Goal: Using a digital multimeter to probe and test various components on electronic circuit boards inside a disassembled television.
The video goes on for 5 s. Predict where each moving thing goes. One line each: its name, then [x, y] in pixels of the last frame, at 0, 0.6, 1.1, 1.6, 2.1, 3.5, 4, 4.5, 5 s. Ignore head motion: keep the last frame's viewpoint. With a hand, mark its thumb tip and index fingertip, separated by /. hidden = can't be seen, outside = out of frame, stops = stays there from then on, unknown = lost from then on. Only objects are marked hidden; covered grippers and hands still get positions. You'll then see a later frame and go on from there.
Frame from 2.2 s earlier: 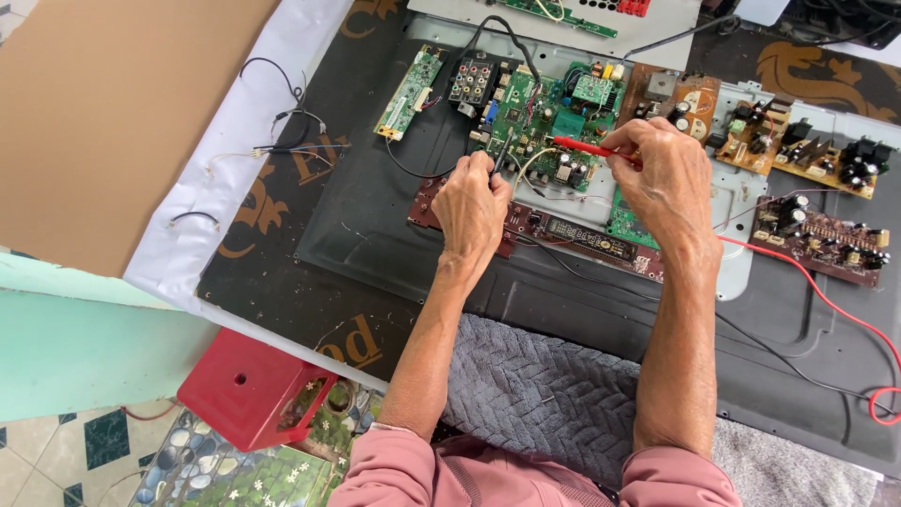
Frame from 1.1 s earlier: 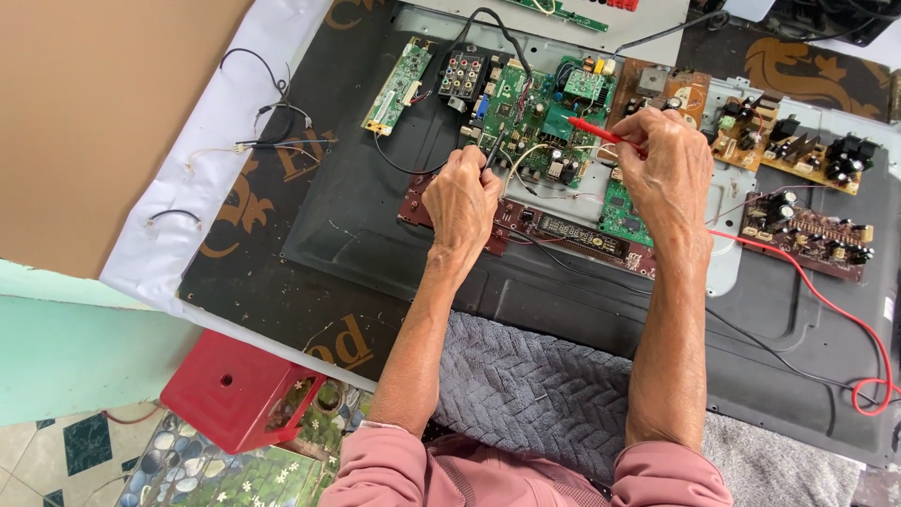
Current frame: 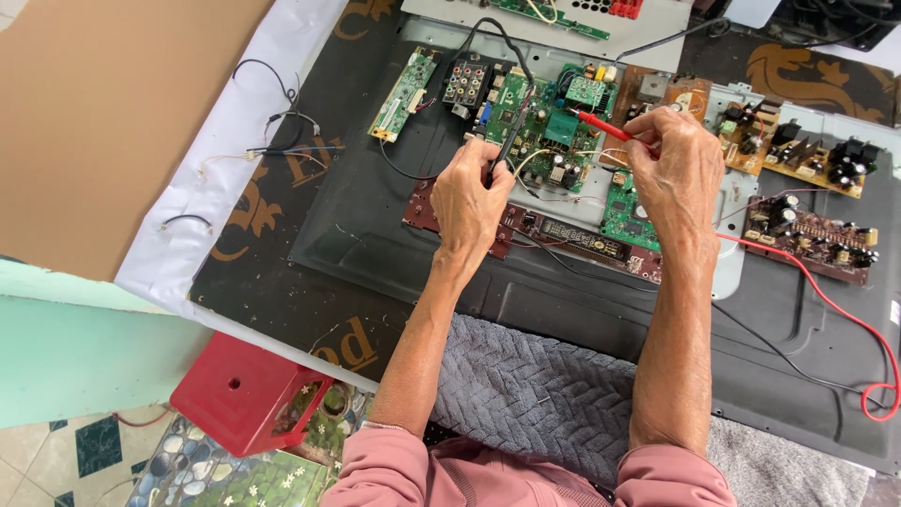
red multimeter probe: [619, 134] [638, 121] [627, 115] [620, 117] [622, 115] [618, 116] [632, 116] stops
black multimeter probe: [497, 159] [566, 104] stops
left hand: [501, 170]/[497, 159] [559, 118]/[556, 110] [561, 123]/[557, 116] stops
right hand: [631, 144]/[626, 133] [657, 134]/[644, 126] [646, 134]/[627, 129] [634, 136]/[618, 133] [637, 136]/[618, 131] [633, 137]/[615, 134] [651, 133]/[631, 127] [642, 136]/[624, 130] [643, 138]/[626, 133]

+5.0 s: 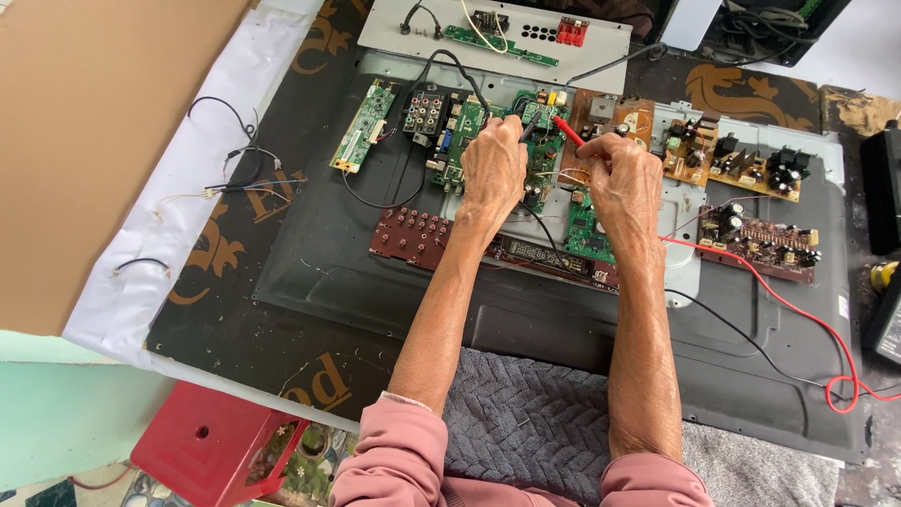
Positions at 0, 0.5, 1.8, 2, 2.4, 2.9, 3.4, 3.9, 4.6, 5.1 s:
right hand: [595, 157]/[579, 154] [598, 158]/[589, 144] [606, 154]/[601, 147] [606, 155]/[601, 147] [602, 156]/[600, 149] [601, 153]/[597, 147] [589, 157]/[584, 149] [586, 158]/[581, 148] [597, 151]/[590, 141] [591, 154]/[583, 143]

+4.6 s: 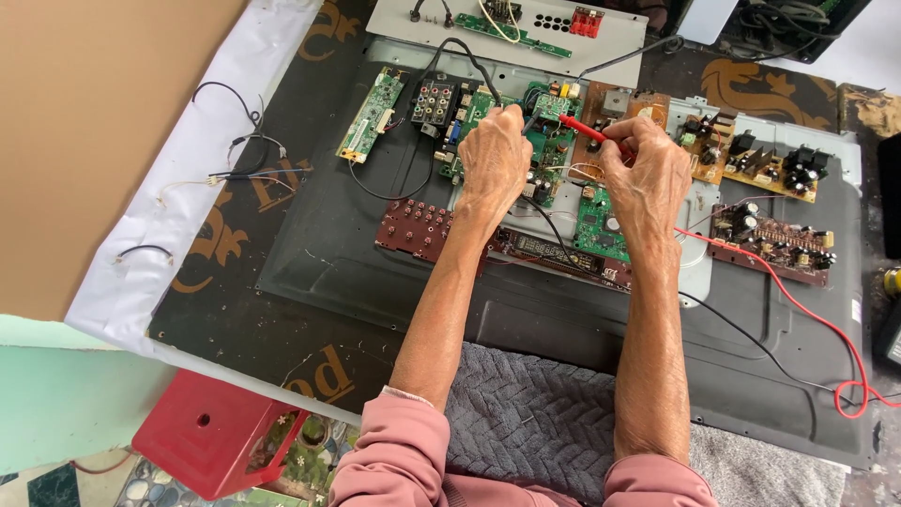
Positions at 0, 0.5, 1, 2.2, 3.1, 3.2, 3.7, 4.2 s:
red multimeter probe: [595, 135] [587, 140] [591, 139] [581, 133] [564, 135] [549, 140] [541, 130] [533, 136]
left hand: [520, 141]/[518, 134] [520, 142]/[518, 135] [520, 142]/[520, 134] [471, 140]/[471, 123] stops
right hand: [610, 146]/[603, 136] [603, 148]/[595, 138] [604, 149]/[597, 137] [597, 143]/[593, 129] [582, 148]/[578, 136] [571, 151]/[565, 140] [563, 137]/[556, 128] [553, 141]/[544, 136]

